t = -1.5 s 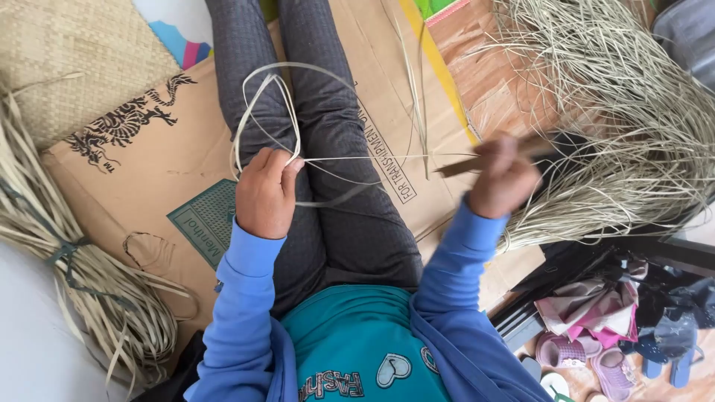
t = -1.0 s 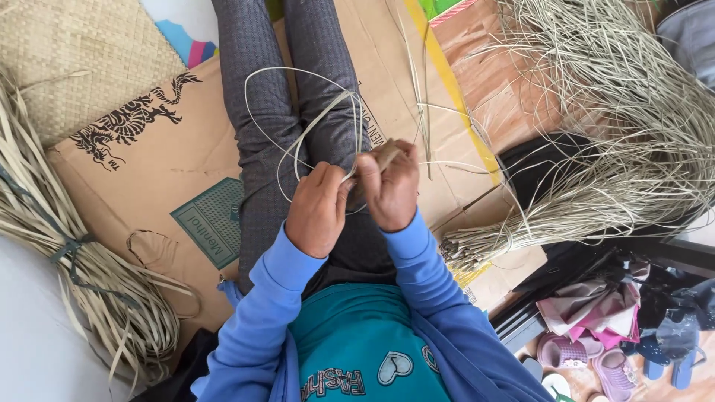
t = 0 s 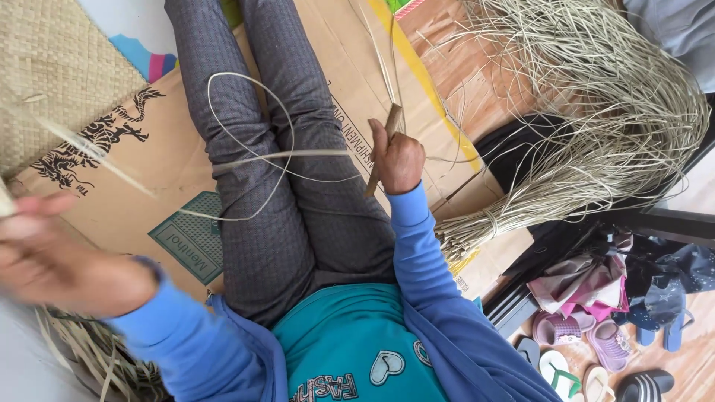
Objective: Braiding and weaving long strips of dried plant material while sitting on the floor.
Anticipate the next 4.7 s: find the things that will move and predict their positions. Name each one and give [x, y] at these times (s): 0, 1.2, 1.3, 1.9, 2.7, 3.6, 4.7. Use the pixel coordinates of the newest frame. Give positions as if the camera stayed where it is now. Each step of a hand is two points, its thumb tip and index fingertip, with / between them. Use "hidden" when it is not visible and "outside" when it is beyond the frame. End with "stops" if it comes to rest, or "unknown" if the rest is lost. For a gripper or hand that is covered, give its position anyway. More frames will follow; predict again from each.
flat bamboo scraper stick: [383, 150] [358, 156] [376, 151] [362, 173] [395, 160] [410, 147] [375, 158]
few long dried leaf strips: [123, 173] [320, 183] [251, 176] [287, 136] [332, 149] [316, 161] [178, 158]
left hand: [19, 228]/[44, 213] [305, 216]/[308, 236] [195, 256]/[209, 222] [301, 177]/[301, 181] [329, 185]/[326, 191] [296, 195]/[298, 210] [155, 216]/[161, 209]
right hand: [373, 124]/[378, 155] [343, 135]/[365, 160] [362, 127]/[379, 154] [345, 147]/[357, 186] [393, 141]/[373, 150] [415, 119]/[391, 130] [363, 130]/[371, 161]

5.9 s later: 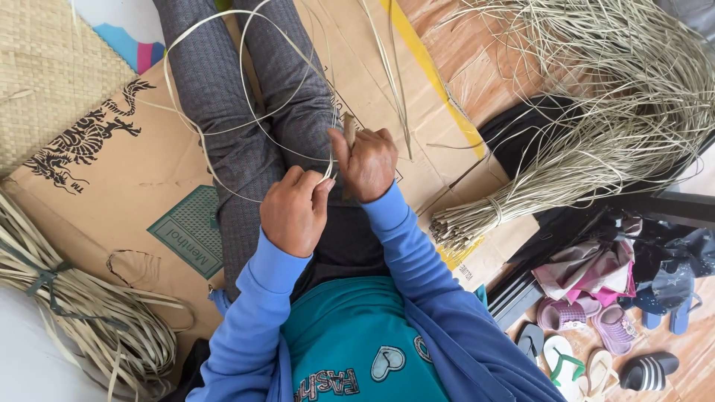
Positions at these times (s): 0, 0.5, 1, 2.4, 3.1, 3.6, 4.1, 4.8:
flat bamboo scraper stick: [349, 151] [396, 124] [425, 134] [341, 169] [353, 155] [380, 143] [354, 172] [360, 157]
few long dried leaf strips: [331, 145] [335, 162] [313, 140] [343, 115] [342, 159] [169, 149] [315, 126] [318, 134]
left hand: [329, 182]/[321, 189] [331, 200]/[323, 210] [306, 187]/[302, 198] [331, 192]/[323, 175] [334, 231]/[319, 252] [26, 317]/[17, 318] [339, 180]/[330, 182] [343, 196]/[331, 210]
right hand: [325, 131]/[348, 156] [389, 94]/[396, 132] [446, 95]/[409, 134] [324, 170]/[326, 178] [341, 136]/[361, 162] [369, 117]/[374, 146] [337, 156]/[353, 184] [344, 137]/[359, 172]

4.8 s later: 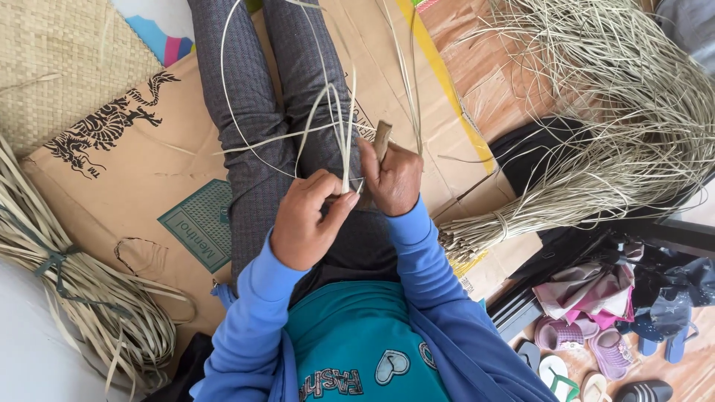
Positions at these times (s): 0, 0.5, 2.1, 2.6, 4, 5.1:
flat bamboo scraper stick: [375, 160] [485, 138] [398, 145] [355, 166] [395, 138] [358, 163]
few long dried leaf strips: [338, 134] [241, 221] [199, 174] [324, 134] [184, 162] [331, 123]
left hand: [358, 195]/[345, 208] [16, 344]/[30, 317] unknown
right hand: [363, 139]/[373, 174] [497, 111]/[475, 131] [390, 119]/[392, 148] [335, 152]/[358, 177] [388, 113]/[399, 143] [347, 149]/[366, 181]

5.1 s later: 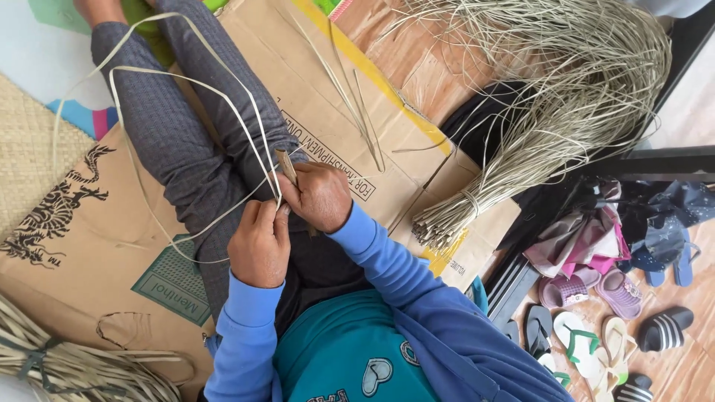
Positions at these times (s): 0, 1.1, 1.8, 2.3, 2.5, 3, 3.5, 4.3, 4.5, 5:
flat bamboo scraper stick: [293, 182] [278, 180] [324, 165] [304, 170] [329, 158] [308, 173] [280, 182] [339, 147] [366, 140] [356, 138]
few long dried leaf strips: [257, 151] [245, 158] [243, 163] [253, 163] [140, 229] [169, 200] [249, 149] [116, 328] [112, 245] [223, 170]
left hand: [287, 206]/[280, 210] [278, 208]/[279, 213] [274, 203]/[272, 209] [279, 218]/[280, 223] [186, 259]/[202, 256] [212, 209]/[203, 184] [279, 203]/[272, 210] [104, 334]/[125, 333] outside [267, 205]/[254, 204]
right hand: [275, 174]/[308, 196] [267, 178]/[291, 185] [304, 140]/[311, 161] [280, 158]/[305, 174] [308, 137]/[328, 160] [287, 157]/[310, 175] [263, 175]/[287, 189] [326, 122]/[341, 149] [357, 113]/[361, 140] [346, 125]/[344, 135]

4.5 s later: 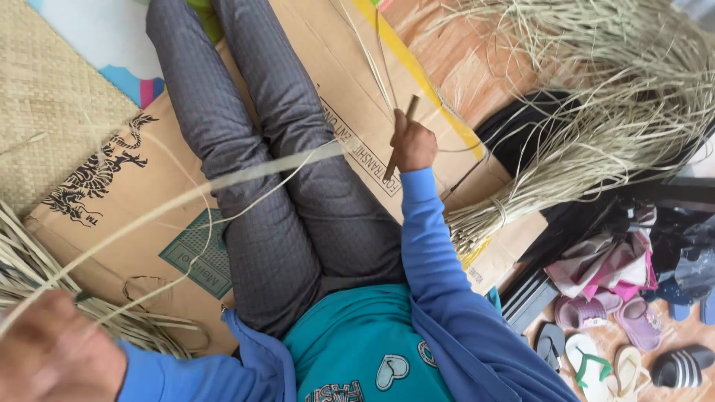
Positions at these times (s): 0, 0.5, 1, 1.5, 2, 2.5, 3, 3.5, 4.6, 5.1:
flat bamboo scraper stick: [401, 138] [393, 135] [403, 116] [336, 179] [341, 161] [424, 117] [322, 159] [313, 156] [366, 127] [303, 181]
few long dried leaf strips: [156, 212] [265, 152] [318, 166] [300, 175] [286, 179] [185, 225] [294, 133] [286, 127] [150, 217] [288, 143]
left hand: [69, 361]/[49, 356] [302, 191]/[289, 189] [306, 191]/[308, 182] [322, 191]/[325, 194] [333, 204]/[326, 222] outside [308, 173]/[304, 174] [313, 176]/[307, 184] [107, 238]/[109, 223] [308, 196]/[313, 199]
right hand: [396, 110]/[396, 137] [387, 121]/[381, 131] [388, 122]/[381, 123] [311, 185]/[329, 181] [322, 162]/[356, 175] [413, 98]/[424, 123] [311, 154]/[336, 165] [303, 153]/[326, 163] [358, 118]/[372, 134] [302, 183]/[316, 184]

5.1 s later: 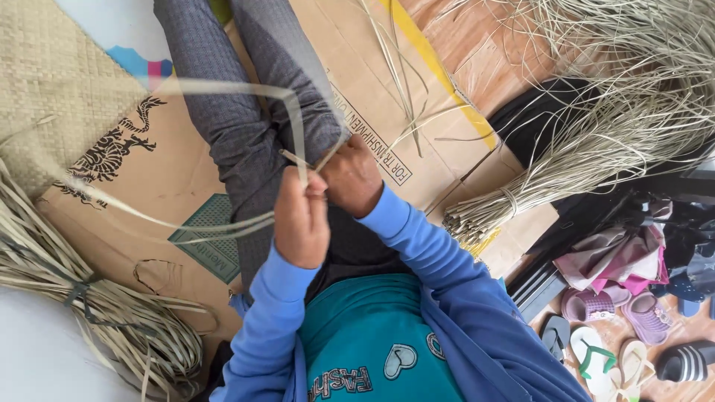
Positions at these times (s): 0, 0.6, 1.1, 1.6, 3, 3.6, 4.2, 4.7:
flat bamboo scraper stick: [311, 169] [304, 179] [375, 149] [349, 159] [384, 149] [424, 150] [341, 173] [334, 152]
few long dried leaf strips: [296, 128] [319, 160] [278, 129] [321, 175] [350, 185] [282, 146] [303, 141] [324, 193]
left hand: [316, 183]/[321, 186] [344, 174]/[339, 170] [314, 171]/[332, 150] [344, 183]/[335, 184] [337, 170]/[336, 166] [307, 175]/[309, 182] [333, 184]/[324, 173] [326, 190]/[323, 196]
right hand: [309, 170]/[323, 171] [351, 144]/[357, 157] [352, 138]/[376, 165] [329, 158]/[355, 171] [365, 138]/[390, 160] [426, 131]/[421, 123] [317, 146]/[343, 164] [317, 146]/[341, 167]

